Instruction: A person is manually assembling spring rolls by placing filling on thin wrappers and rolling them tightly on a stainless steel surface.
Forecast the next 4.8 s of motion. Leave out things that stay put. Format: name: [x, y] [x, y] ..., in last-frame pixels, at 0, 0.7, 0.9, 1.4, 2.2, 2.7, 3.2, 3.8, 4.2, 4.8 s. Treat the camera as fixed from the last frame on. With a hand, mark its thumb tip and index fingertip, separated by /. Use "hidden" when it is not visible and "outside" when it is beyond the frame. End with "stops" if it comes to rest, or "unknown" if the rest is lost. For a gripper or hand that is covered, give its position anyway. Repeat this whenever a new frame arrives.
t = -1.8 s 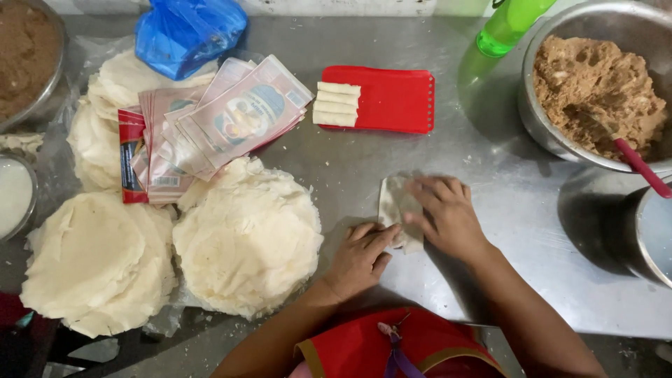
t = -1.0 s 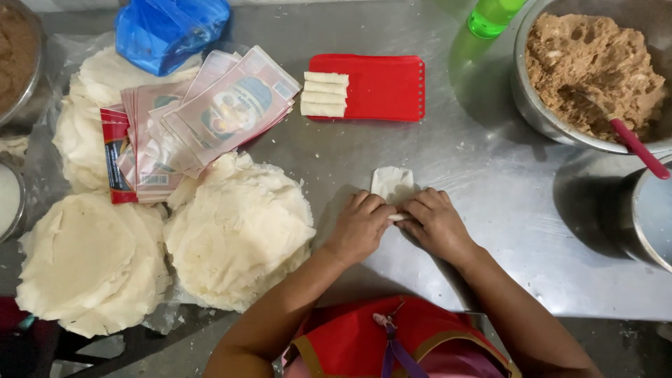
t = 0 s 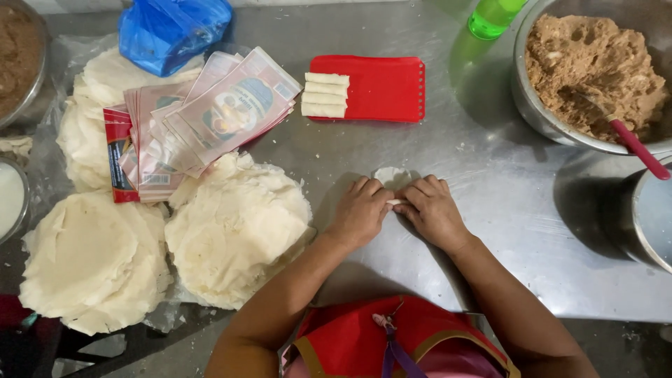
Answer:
spring roll wrapper with filling: [395, 194] [402, 182] [401, 170] [389, 167] [330, 72] stops
spring roll wrapper with filling: hidden hidden hidden hidden hidden hidden hidden [245, 222] [282, 180] [374, 176]
left hand: [390, 205]/[392, 200] [404, 206]/[396, 167] [409, 183]/[395, 146] [351, 125]/[331, 59] [293, 47]/[296, 40] [356, 158]/[322, 96] [239, 199]/[228, 195] [249, 200]/[236, 189] [255, 184]/[252, 169] [335, 210]/[310, 160]
right hand: [395, 209]/[400, 199] [404, 161]/[407, 161] [404, 141]/[408, 139] [399, 172]/[393, 159] [346, 71]/[336, 61] [366, 107]/[359, 70] [371, 211]/[356, 206] [320, 237]/[310, 204] [326, 222]/[321, 160] [422, 156]/[404, 141]

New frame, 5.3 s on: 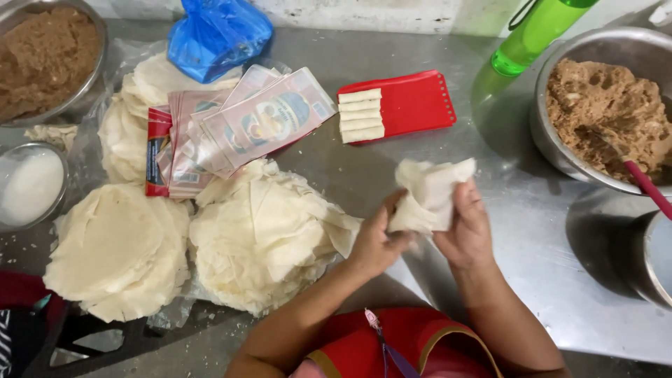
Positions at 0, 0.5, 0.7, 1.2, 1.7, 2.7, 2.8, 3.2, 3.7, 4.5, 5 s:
spring roll wrapper with filling: [430, 195] [478, 196] [477, 198] [477, 216] [462, 222] [419, 207] stops
red-handled fork: [638, 176] [638, 176] [638, 176] [638, 176] [638, 176] [638, 176] [638, 176] [638, 176] [632, 162] outside [595, 188]
left hand: [419, 238]/[400, 187] [359, 243]/[365, 209] [328, 230]/[340, 213] [412, 249]/[416, 228] [386, 239]/[378, 168] [412, 250]/[423, 230] [421, 250]/[425, 211] [418, 258]/[421, 214] [406, 256]/[407, 257] [400, 259]/[408, 258] [388, 260]/[405, 260]
right hand: [465, 182]/[450, 161] [522, 174]/[514, 163] [514, 175]/[503, 164] [515, 191]/[491, 176] [477, 204]/[469, 198] [459, 197]/[463, 178] [436, 196]/[445, 172] [451, 186]/[457, 169] [649, 184]/[653, 163] outside [611, 211]/[592, 188]

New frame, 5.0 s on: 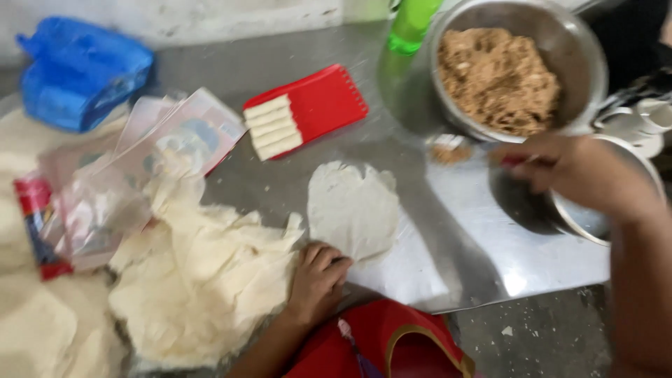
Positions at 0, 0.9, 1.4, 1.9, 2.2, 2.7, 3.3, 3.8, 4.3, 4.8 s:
spring roll wrapper with filling: [353, 210] [351, 212] [352, 212] [353, 203] [353, 201] [351, 198] [341, 198] [348, 213] [355, 227] [367, 227]
thin round spring roll wrapper: hidden hidden hidden hidden hidden hidden hidden [279, 286] [244, 254] [244, 254]
red-handled fork: [494, 158] [387, 232] [390, 228] [524, 110] [523, 108] [534, 116] stops
left hand: [333, 271]/[348, 267] [338, 262]/[343, 268] [335, 265]/[346, 266] [342, 229]/[351, 228] [354, 230]/[360, 219] [362, 244]/[371, 227] [351, 230]/[357, 222] [251, 271]/[259, 258] [327, 256]/[331, 252] [371, 261]/[378, 245]
right hand: [514, 173]/[494, 155] [412, 233]/[397, 231] [412, 235]/[392, 223] [540, 146]/[520, 122] [514, 150]/[504, 124] [379, 227]/[380, 222] [365, 227]/[362, 216] [370, 241]/[369, 233] [377, 258]/[376, 248] [539, 212]/[568, 187]

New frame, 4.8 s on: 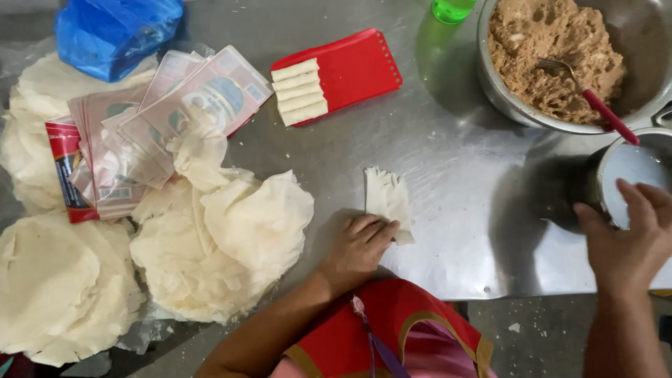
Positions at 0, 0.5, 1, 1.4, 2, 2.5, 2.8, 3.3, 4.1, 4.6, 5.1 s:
spring roll wrapper with filling: [387, 205] [380, 212] [379, 216] [379, 217] [378, 208] [380, 206] [382, 205] [382, 199] [387, 180] [387, 172] [393, 172]
left hand: [389, 239]/[397, 225] [372, 241]/[388, 233] [367, 247]/[383, 235] [365, 251]/[371, 232] [380, 234]/[382, 232] [372, 203]/[375, 202] [378, 213]/[380, 207] [372, 201]/[374, 202] [389, 182]/[378, 150] [374, 179]/[383, 163] [380, 173]/[390, 158]
right hand: [578, 208]/[617, 184] [502, 216]/[517, 184] [385, 204]/[378, 171] [396, 247]/[393, 213] [388, 226]/[388, 217] [387, 201]/[393, 198] [380, 218]/[387, 205] [389, 199]/[392, 201] [392, 152]/[396, 150] [407, 176]/[393, 164] [395, 176]/[397, 155]

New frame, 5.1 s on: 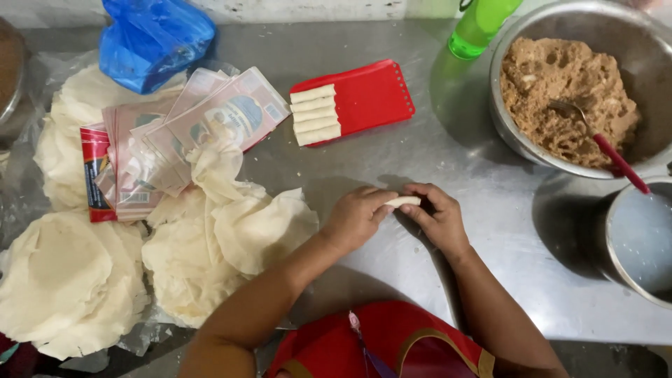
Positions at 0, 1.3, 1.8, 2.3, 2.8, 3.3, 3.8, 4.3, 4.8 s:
spring roll wrapper with filling: [401, 202] [312, 89] [314, 83] stops
thin round spring roll wrapper: [271, 230] [271, 230] [271, 230] [316, 222] [385, 207] [395, 207] stops
red-handled fork: [604, 145] [604, 145] [604, 145] [604, 145] [604, 145] [597, 139] [592, 112] [521, 172] [453, 239]
left hand: [388, 203]/[398, 189] [281, 100]/[283, 84] [315, 160]/[297, 116] [329, 190]/[329, 182] [331, 185]/[332, 178] [371, 247]/[376, 249] [360, 252]/[374, 250] [360, 256]/[375, 249] [366, 256]/[372, 253]
right hand: [403, 207]/[406, 187] [333, 84]/[328, 68] [337, 77]/[336, 56] [351, 214]/[354, 200] [430, 176]/[428, 171] [609, 161]/[619, 144] [627, 140]/[599, 110] [549, 197]/[534, 175] [472, 243]/[459, 236]

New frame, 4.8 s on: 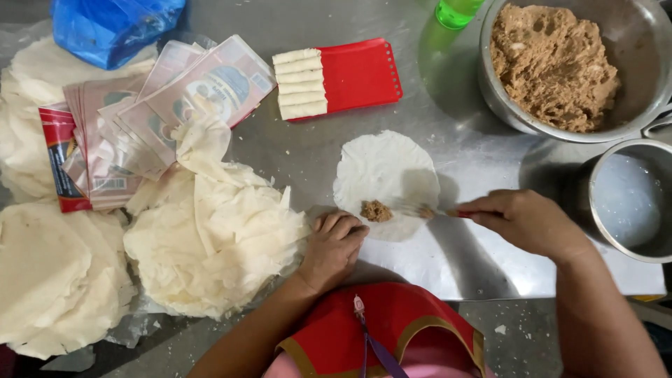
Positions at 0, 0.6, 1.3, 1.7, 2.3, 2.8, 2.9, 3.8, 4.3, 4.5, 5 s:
thin round spring roll wrapper: [386, 186] [386, 186] [386, 185] [387, 185] [393, 174] [387, 178] [386, 178] [390, 187] [392, 190] [394, 191] [388, 195]
red-handled fork: [446, 212] [416, 207] [431, 212] [430, 204] [576, 96] stops
left hand: [361, 234]/[366, 232] [360, 235]/[367, 231] [368, 232]/[373, 241] [369, 229]/[374, 240] [381, 191]/[384, 185] [393, 224]/[399, 218] [395, 225]/[402, 213] [380, 215]/[390, 217] [377, 223]/[392, 210] [377, 232]/[393, 212] [381, 228]/[394, 213]
right hand: [467, 215]/[453, 209] [439, 214]/[428, 205] [452, 224]/[442, 209] [447, 212]/[439, 200] [518, 137]/[537, 125] [411, 215]/[410, 212] [414, 210]/[414, 205] [405, 230]/[404, 221] [574, 219]/[600, 211] [522, 211]/[556, 179] [383, 188]/[379, 158]

